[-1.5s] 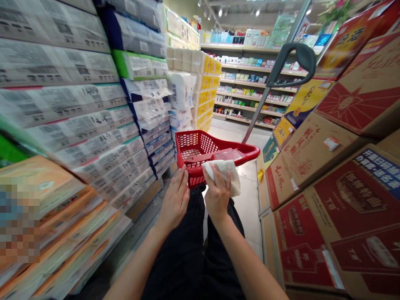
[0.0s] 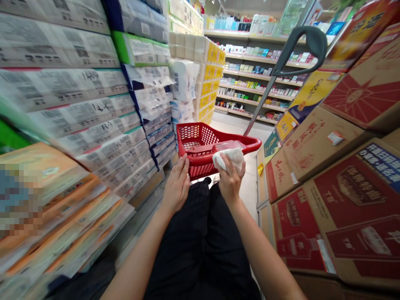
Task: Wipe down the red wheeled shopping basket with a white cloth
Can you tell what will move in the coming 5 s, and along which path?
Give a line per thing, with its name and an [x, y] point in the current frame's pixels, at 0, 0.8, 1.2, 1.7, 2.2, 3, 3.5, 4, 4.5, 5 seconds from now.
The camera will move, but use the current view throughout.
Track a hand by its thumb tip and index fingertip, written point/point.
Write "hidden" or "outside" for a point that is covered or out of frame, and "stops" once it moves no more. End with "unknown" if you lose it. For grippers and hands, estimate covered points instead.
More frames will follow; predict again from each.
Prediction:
white cloth: [228, 160] [205, 164] [225, 162] [212, 165] [227, 163] [225, 164] [214, 164] [217, 168] [227, 162] [207, 168]
right hand: [224, 171]/[214, 161] [198, 171]/[190, 162] [225, 169]/[216, 158] [199, 170]/[193, 161] [215, 167]/[214, 155] [215, 169]/[214, 157] [208, 170]/[202, 160] [202, 170]/[200, 157] [219, 168]/[214, 157] [190, 172]/[187, 159]

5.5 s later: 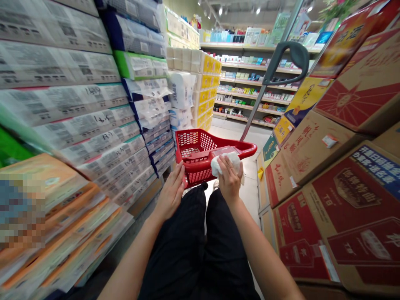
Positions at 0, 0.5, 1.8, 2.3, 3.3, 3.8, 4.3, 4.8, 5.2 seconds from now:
white cloth: [226, 165] [204, 172] [220, 170] [213, 169] [224, 168] [194, 175] [232, 165] [226, 168] [232, 167]
left hand: [184, 184]/[185, 166] [183, 185]/[185, 167] [181, 185]/[184, 167] [180, 185]/[184, 167] [179, 184]/[184, 166] [167, 184]/[173, 166] [201, 186]/[199, 164] [200, 183]/[200, 165] [202, 184]/[202, 166]
right hand: [221, 171]/[216, 160] [188, 177]/[182, 166] [209, 174]/[205, 163] [207, 175]/[200, 166] [214, 173]/[209, 164] [178, 181]/[172, 170] [228, 169]/[227, 158] [219, 175]/[213, 166] [224, 173]/[225, 161]

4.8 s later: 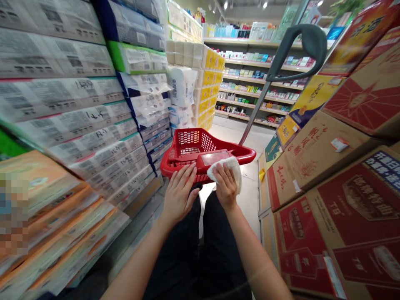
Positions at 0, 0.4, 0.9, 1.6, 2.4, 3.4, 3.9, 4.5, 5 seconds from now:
white cloth: [226, 172] [232, 171] [239, 168] [231, 172] [223, 172] [233, 172] [219, 180] [242, 171] [221, 173]
right hand: [218, 179]/[212, 169] [223, 178]/[224, 164] [234, 175]/[233, 163] [225, 178]/[222, 167] [218, 181]/[211, 170] [228, 178]/[226, 166] [202, 186]/[202, 173] [234, 175]/[237, 162] [208, 178]/[203, 169]

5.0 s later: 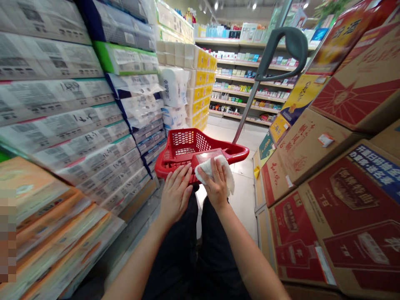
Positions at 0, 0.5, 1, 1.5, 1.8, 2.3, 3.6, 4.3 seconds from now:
white cloth: [216, 172] [229, 167] [223, 169] [222, 169] [216, 170] [226, 169] [219, 168] [210, 171]
right hand: [203, 177]/[198, 169] [223, 171]/[224, 159] [213, 175]/[206, 168] [213, 175]/[211, 163] [207, 177]/[199, 169] [216, 173]/[215, 160] [213, 174]/[206, 165] [201, 179]/[193, 168]

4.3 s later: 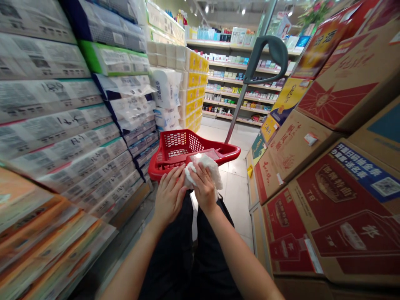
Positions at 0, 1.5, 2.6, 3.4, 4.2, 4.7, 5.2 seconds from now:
white cloth: [204, 172] [203, 173] [208, 170] [211, 166] [214, 163] [217, 166] [227, 158]
left hand: [184, 187]/[187, 169] [183, 187]/[187, 171] [185, 186]/[188, 170] [184, 181]/[183, 164] [191, 183]/[187, 165] stops
right hand: [195, 180]/[187, 169] [195, 179]/[191, 167] [205, 178]/[198, 170] [189, 164]/[185, 161] [199, 159]/[194, 157] [199, 159]/[194, 157] [217, 152]/[212, 151]

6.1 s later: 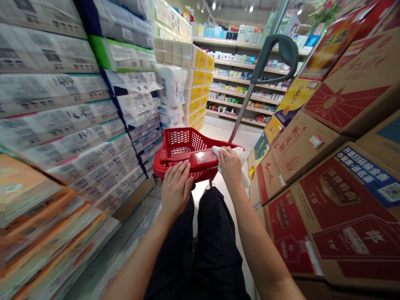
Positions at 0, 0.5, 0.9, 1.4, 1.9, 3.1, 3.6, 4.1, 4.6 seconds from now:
white cloth: [232, 161] [216, 159] [230, 163] [222, 159] [217, 164] [234, 159] [214, 167] [234, 162] [220, 159]
right hand: [221, 150]/[216, 149] [206, 156]/[201, 156] [214, 151]/[209, 152] [212, 155]/[207, 154] [195, 158]/[190, 157] [225, 151]/[220, 151] [193, 162]/[187, 161] [222, 151]/[216, 151] [211, 156]/[205, 155]

